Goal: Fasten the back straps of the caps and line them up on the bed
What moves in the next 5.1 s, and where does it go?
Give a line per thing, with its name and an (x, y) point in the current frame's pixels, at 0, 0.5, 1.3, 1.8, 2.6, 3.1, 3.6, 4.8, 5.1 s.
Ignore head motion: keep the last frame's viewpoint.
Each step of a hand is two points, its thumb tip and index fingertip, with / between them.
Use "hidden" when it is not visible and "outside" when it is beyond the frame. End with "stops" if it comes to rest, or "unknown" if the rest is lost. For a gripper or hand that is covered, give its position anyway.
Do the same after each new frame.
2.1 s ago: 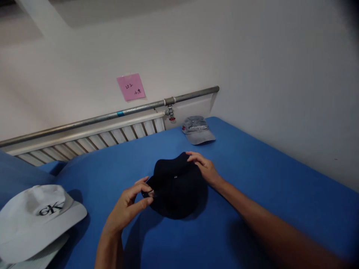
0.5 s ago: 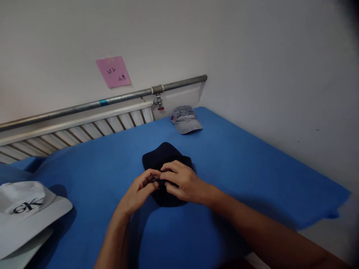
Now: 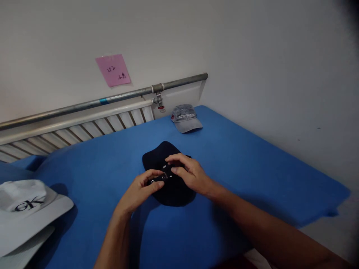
black baseball cap: (169, 175) (169, 174) (172, 175) (150, 156) (36, 191) (44, 186) stops
grey baseball cap: (186, 118) (186, 118) (186, 118) (186, 118) (186, 118) (186, 118) (186, 118) (161, 159) (164, 170)
left hand: (163, 183)/(165, 174) (160, 179)/(162, 175) (142, 169)/(148, 157) (121, 177)/(123, 172) (42, 202)/(44, 200) (107, 180)/(110, 180) (163, 162)/(161, 159) (152, 165)/(145, 161) (156, 173)/(153, 166)
right hand: (174, 166)/(167, 163) (175, 173)/(167, 169) (189, 153)/(185, 156) (212, 133)/(208, 134) (199, 138)/(198, 140) (196, 141)/(195, 141) (199, 129)/(199, 129) (182, 144)/(181, 137) (187, 161)/(174, 159)

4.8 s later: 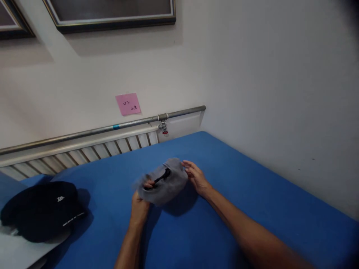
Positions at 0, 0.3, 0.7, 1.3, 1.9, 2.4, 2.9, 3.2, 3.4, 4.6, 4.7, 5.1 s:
grey baseball cap: (164, 183) (167, 195) (167, 195) (169, 192) (167, 190) (168, 190) (167, 191) (167, 191) (166, 192) (168, 193) (168, 193) (176, 190)
left hand: (156, 190)/(149, 185) (159, 199)/(156, 191) (154, 208)/(155, 192) (163, 204)/(165, 205) (166, 208)/(169, 210) (165, 212)/(167, 216) (164, 209)/(164, 215) (165, 210)/(164, 215) (161, 207)/(161, 211) (146, 198)/(151, 193) (144, 201)/(149, 193) (150, 195)/(155, 187)
right hand: (185, 169)/(183, 162) (189, 187)/(177, 184) (188, 192)/(183, 198) (184, 183)/(180, 183) (172, 206)/(169, 208) (174, 211)/(174, 212) (174, 209)/(174, 210) (173, 210)/(170, 210) (175, 199)/(173, 200) (187, 176)/(187, 177) (190, 175)/(191, 176) (201, 167)/(202, 172)

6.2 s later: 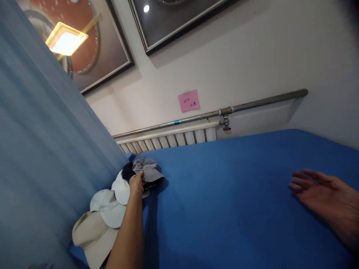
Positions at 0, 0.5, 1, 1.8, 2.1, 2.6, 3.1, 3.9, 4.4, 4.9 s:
grey baseball cap: (148, 170) (148, 170) (148, 170) (148, 170) (148, 170) (148, 170) (148, 170) (148, 170) (149, 169) (184, 153)
left hand: (143, 169)/(143, 172) (147, 177)/(147, 177) (210, 180)/(207, 183) (206, 176)/(206, 176) (203, 176)/(204, 178) (190, 168)/(196, 181) (186, 166)/(193, 182) (175, 168)/(181, 175) (154, 175)/(156, 178) (178, 170)/(176, 168)
right hand: (310, 176)/(307, 172) (303, 177)/(302, 172) unknown

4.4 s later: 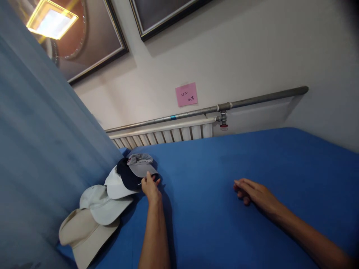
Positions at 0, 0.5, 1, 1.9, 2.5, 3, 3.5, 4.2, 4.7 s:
grey baseball cap: (142, 165) (179, 150) (242, 197) (220, 196) (221, 198) (221, 197) (224, 195) stops
left hand: (147, 172)/(149, 175) (172, 168)/(169, 166) (193, 177)/(191, 170) (212, 207)/(208, 204) (200, 209)/(212, 207) (204, 206)/(206, 207) (209, 199)/(210, 198) (209, 198)/(208, 197) (214, 198)/(213, 194)

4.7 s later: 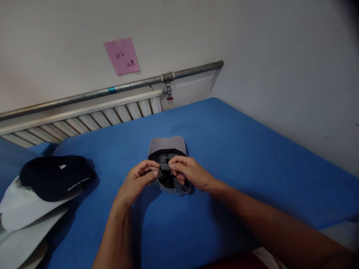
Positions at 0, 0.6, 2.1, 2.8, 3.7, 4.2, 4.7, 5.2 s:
left hand: (159, 171)/(159, 166) (159, 175)/(158, 170) (159, 171)/(160, 169) (165, 174)/(164, 173) (164, 175)/(164, 173) (167, 177)/(166, 176) (169, 179)/(166, 175) (170, 183)/(171, 180)
right hand: (169, 165)/(170, 168) (170, 166)/(170, 170) (169, 168)/(171, 170) (169, 175)/(171, 176) (176, 177)/(171, 170) (173, 178)/(172, 173) (170, 180)/(166, 177) (174, 176)/(171, 173)

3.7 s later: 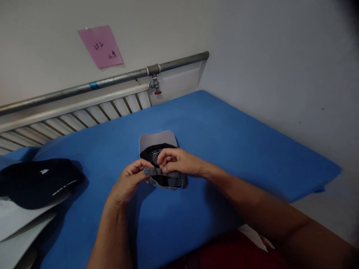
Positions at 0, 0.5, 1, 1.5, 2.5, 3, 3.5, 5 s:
left hand: (152, 170)/(153, 168) (155, 171)/(155, 170) (158, 173)/(155, 169) (160, 176)/(160, 173) (157, 173)/(157, 172) (162, 178)/(161, 175) (161, 177)/(160, 174) (150, 173)/(148, 175)
right hand: (164, 170)/(160, 164) (162, 172)/(160, 167) (159, 173)/(155, 171) (162, 170)/(159, 167) (163, 168)/(167, 171) (166, 175)/(167, 176) (160, 171)/(163, 172) (162, 174)/(159, 171)

